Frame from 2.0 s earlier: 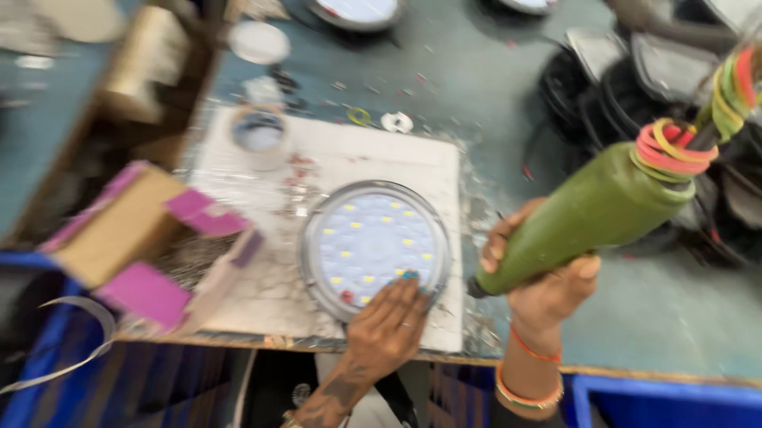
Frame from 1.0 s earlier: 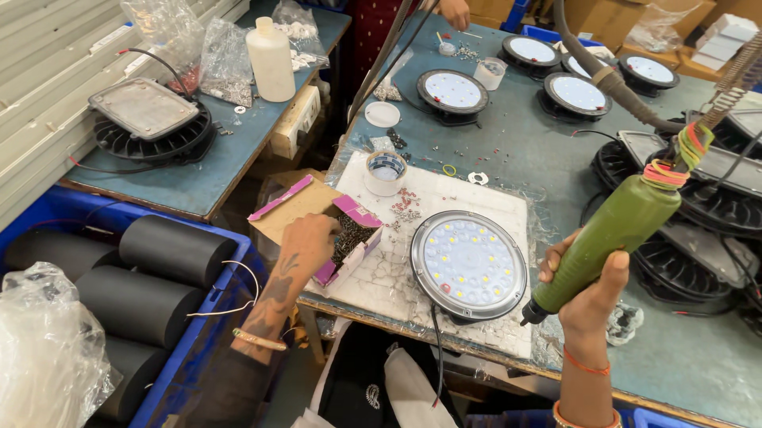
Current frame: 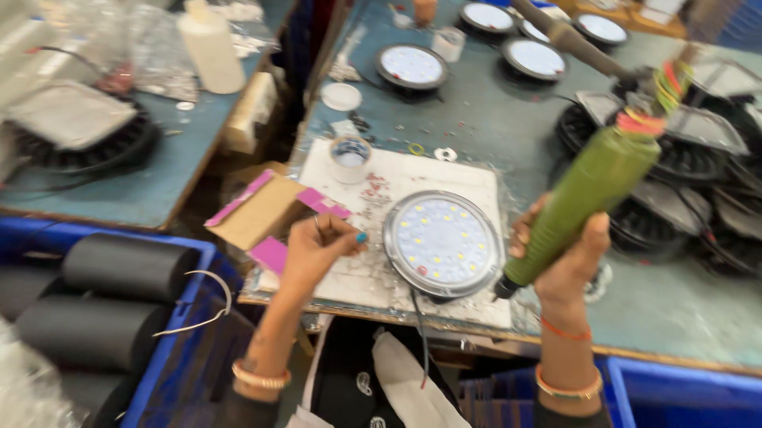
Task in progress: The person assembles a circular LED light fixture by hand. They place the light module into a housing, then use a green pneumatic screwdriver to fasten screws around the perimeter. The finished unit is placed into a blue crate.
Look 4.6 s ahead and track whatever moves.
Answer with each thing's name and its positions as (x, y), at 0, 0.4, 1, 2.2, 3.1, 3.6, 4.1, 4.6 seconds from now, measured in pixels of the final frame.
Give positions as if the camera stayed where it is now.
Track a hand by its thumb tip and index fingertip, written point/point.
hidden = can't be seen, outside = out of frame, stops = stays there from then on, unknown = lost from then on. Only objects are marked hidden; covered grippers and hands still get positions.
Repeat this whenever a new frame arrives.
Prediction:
green pneumatic screwdriver: (577, 204) (567, 180) (558, 195) (534, 202) (524, 209) (525, 211) (539, 226) (527, 221)
left hand: (359, 239)/(358, 237) (455, 307)/(450, 288) (464, 307)/(464, 291) (442, 300)/(450, 260) (447, 307)/(444, 276) (435, 288)/(453, 258) (449, 291)/(447, 252) (449, 299)/(452, 258)
right hand: (614, 223)/(539, 218) (606, 200)/(517, 203) (590, 211)/(514, 211) (558, 220)/(497, 212) (540, 233)/(483, 223) (544, 235)/(482, 224) (551, 251)/(491, 233) (545, 233)/(489, 226)

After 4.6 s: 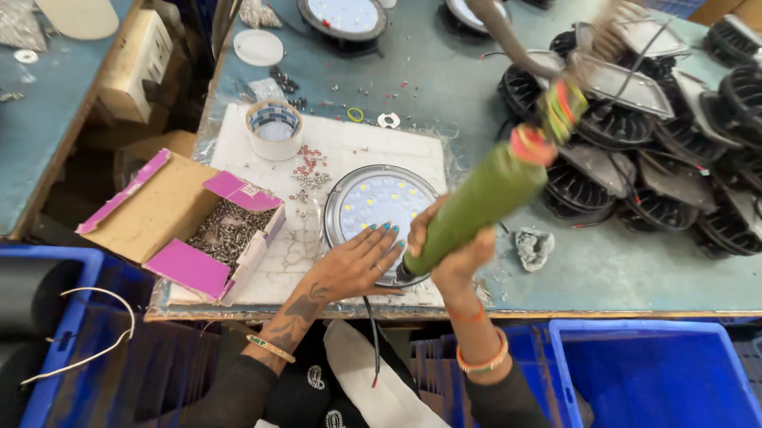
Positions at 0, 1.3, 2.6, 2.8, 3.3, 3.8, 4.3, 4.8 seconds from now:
green pneumatic screwdriver: (479, 208) (552, 205) (518, 195) (523, 192) (519, 194) (509, 188) (509, 194) (509, 202)
left hand: (395, 285)/(398, 241) (235, 212)/(233, 213) (396, 282)/(392, 272) (316, 251)/(315, 243) (306, 253)/(297, 224) (400, 294)/(389, 263) (398, 298)/(387, 268) (397, 301)/(385, 271)
right hand: (499, 224)/(438, 211) (585, 225)/(517, 204) (561, 218)/(472, 206) (561, 216)/(475, 203) (554, 220)/(465, 206) (546, 216)/(458, 201) (545, 222)/(457, 206) (543, 231)/(455, 210)

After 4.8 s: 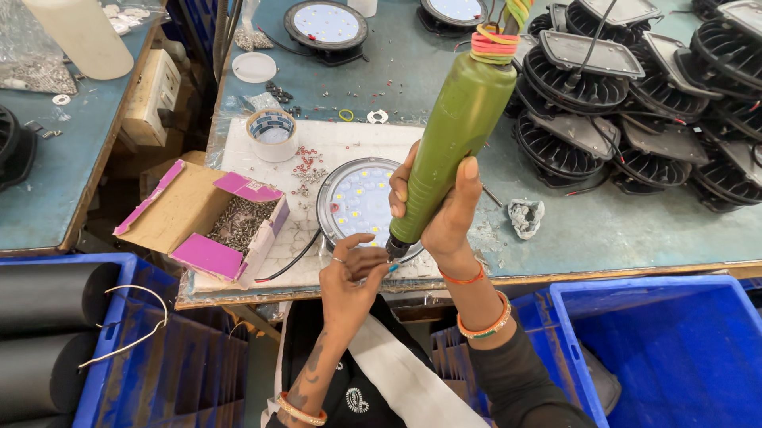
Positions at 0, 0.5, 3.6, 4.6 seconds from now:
green pneumatic screwdriver: (454, 145) (447, 153) (380, 170) (377, 169)
left hand: (387, 266)/(373, 240) (394, 274)/(393, 258) (414, 165)/(406, 152) (409, 167)/(405, 157)
right hand: (481, 162)/(414, 163) (468, 167)/(415, 170) (374, 191)/(378, 167) (377, 194)/(380, 173)

